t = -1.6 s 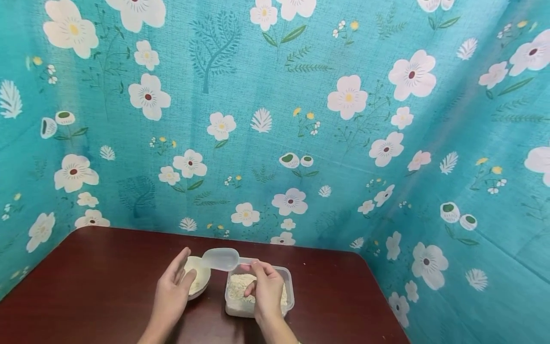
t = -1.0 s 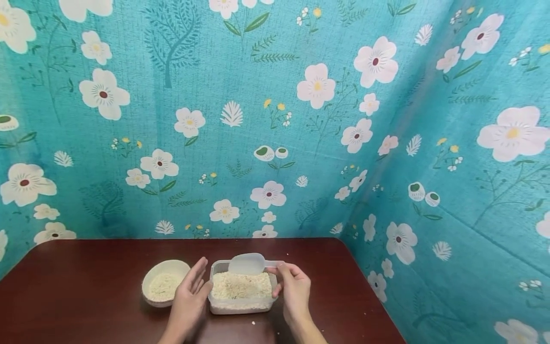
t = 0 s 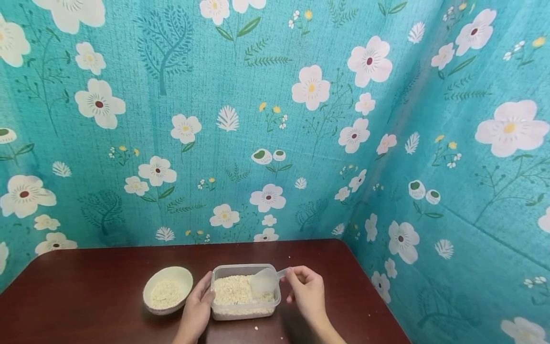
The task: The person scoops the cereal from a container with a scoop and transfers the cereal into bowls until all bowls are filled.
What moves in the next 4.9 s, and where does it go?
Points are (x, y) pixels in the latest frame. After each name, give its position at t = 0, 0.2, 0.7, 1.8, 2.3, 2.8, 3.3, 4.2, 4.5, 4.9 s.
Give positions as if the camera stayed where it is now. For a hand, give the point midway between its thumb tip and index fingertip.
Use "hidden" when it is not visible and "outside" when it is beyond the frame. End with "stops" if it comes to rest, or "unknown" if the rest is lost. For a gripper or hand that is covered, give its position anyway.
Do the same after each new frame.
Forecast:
translucent plastic scoop: (267, 280) (267, 285) (265, 286) (262, 290) (256, 292) (244, 292) (240, 292) stops
right hand: (290, 272) (285, 277) (284, 279) (283, 283) (278, 287) (266, 291) (261, 294) stops

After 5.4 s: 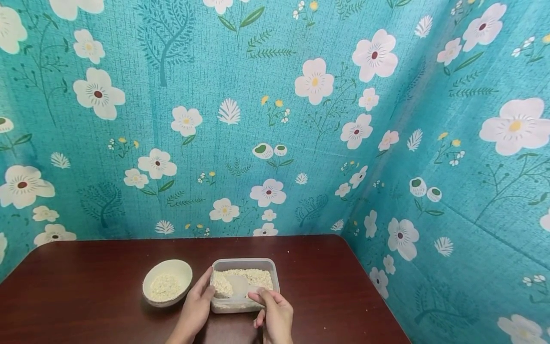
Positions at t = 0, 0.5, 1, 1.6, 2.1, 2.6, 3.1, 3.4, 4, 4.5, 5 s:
translucent plastic scoop: (238, 286) (240, 285) (241, 283) (243, 278) (246, 265) (242, 261) (227, 261) (216, 261) (194, 262) (188, 262) (187, 265)
left hand: (215, 276) (216, 276) (216, 276) (214, 269) (210, 260) (199, 255) (183, 256) (170, 257) (145, 263) (141, 270) (144, 276)
right hand: (262, 292) (265, 292) (267, 291) (273, 286) (277, 276) (274, 270) (259, 266) (249, 265) (228, 261) (221, 260) (218, 259)

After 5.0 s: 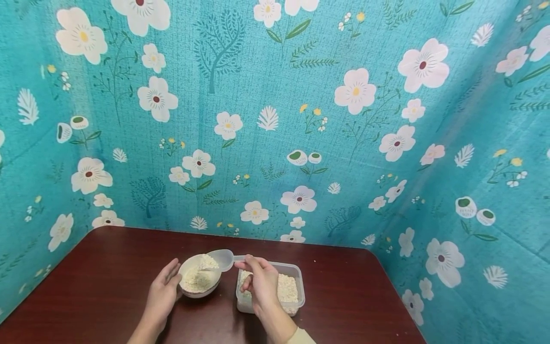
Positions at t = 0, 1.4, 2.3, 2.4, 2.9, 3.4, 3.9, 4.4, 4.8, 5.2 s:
translucent plastic scoop: (220, 261) (213, 263) (235, 262) (240, 262) (271, 269) (293, 275) (294, 278) stops
left hand: (181, 267) (182, 272) (188, 260) (193, 258) (220, 260) (244, 265) (246, 270) stops
right hand: (249, 259) (223, 266) (255, 261) (264, 260) (298, 269) (316, 274) (312, 278) stops

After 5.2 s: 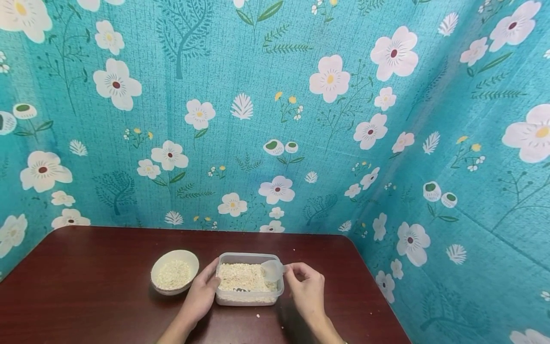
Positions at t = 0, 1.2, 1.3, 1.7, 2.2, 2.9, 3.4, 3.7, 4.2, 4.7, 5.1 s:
translucent plastic scoop: (272, 270) (263, 268) (259, 268) (252, 267) (243, 268) (246, 270) (245, 272) (245, 272) (248, 272) (253, 270) (255, 268)
right hand: (290, 269) (284, 265) (282, 265) (275, 266) (266, 269) (273, 274) (272, 275) (272, 275) (274, 275) (279, 276) (283, 274)

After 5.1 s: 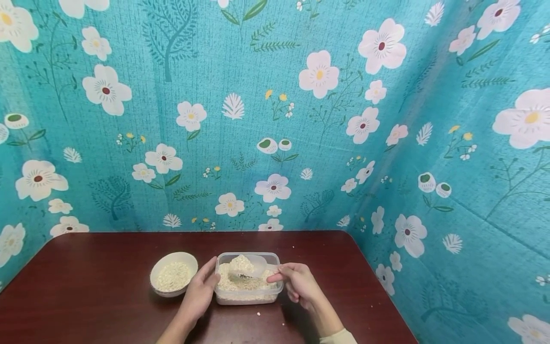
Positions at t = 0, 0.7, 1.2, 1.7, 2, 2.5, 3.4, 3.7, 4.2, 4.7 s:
translucent plastic scoop: (253, 267) (254, 258) (251, 256) (241, 256) (234, 256) (222, 257) (205, 259) (200, 260) (197, 260) (195, 261)
left hand: (220, 266) (221, 256) (215, 254) (206, 254) (195, 254) (179, 254) (155, 257) (151, 259) (150, 262) (152, 265)
right hand: (280, 272) (283, 265) (280, 263) (271, 262) (265, 261) (254, 261) (236, 262) (231, 261) (228, 261) (225, 261)

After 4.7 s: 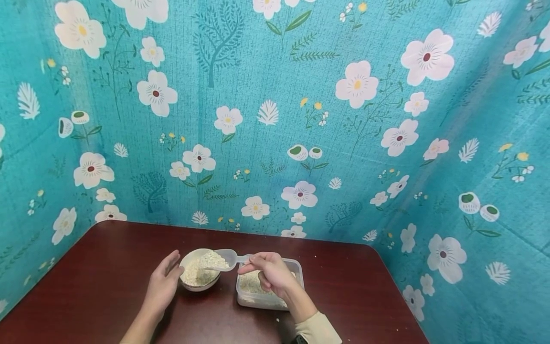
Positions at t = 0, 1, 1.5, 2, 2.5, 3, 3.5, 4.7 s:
translucent plastic scoop: (223, 260) (219, 262) (219, 261) (219, 260) (217, 261) (221, 263) (230, 260) (266, 267)
left hand: (182, 259) (184, 263) (183, 265) (182, 266) (182, 266) (184, 258) (193, 254) (229, 256)
right hand: (251, 263) (246, 261) (242, 260) (234, 264) (231, 269) (236, 267) (253, 260) (293, 271)

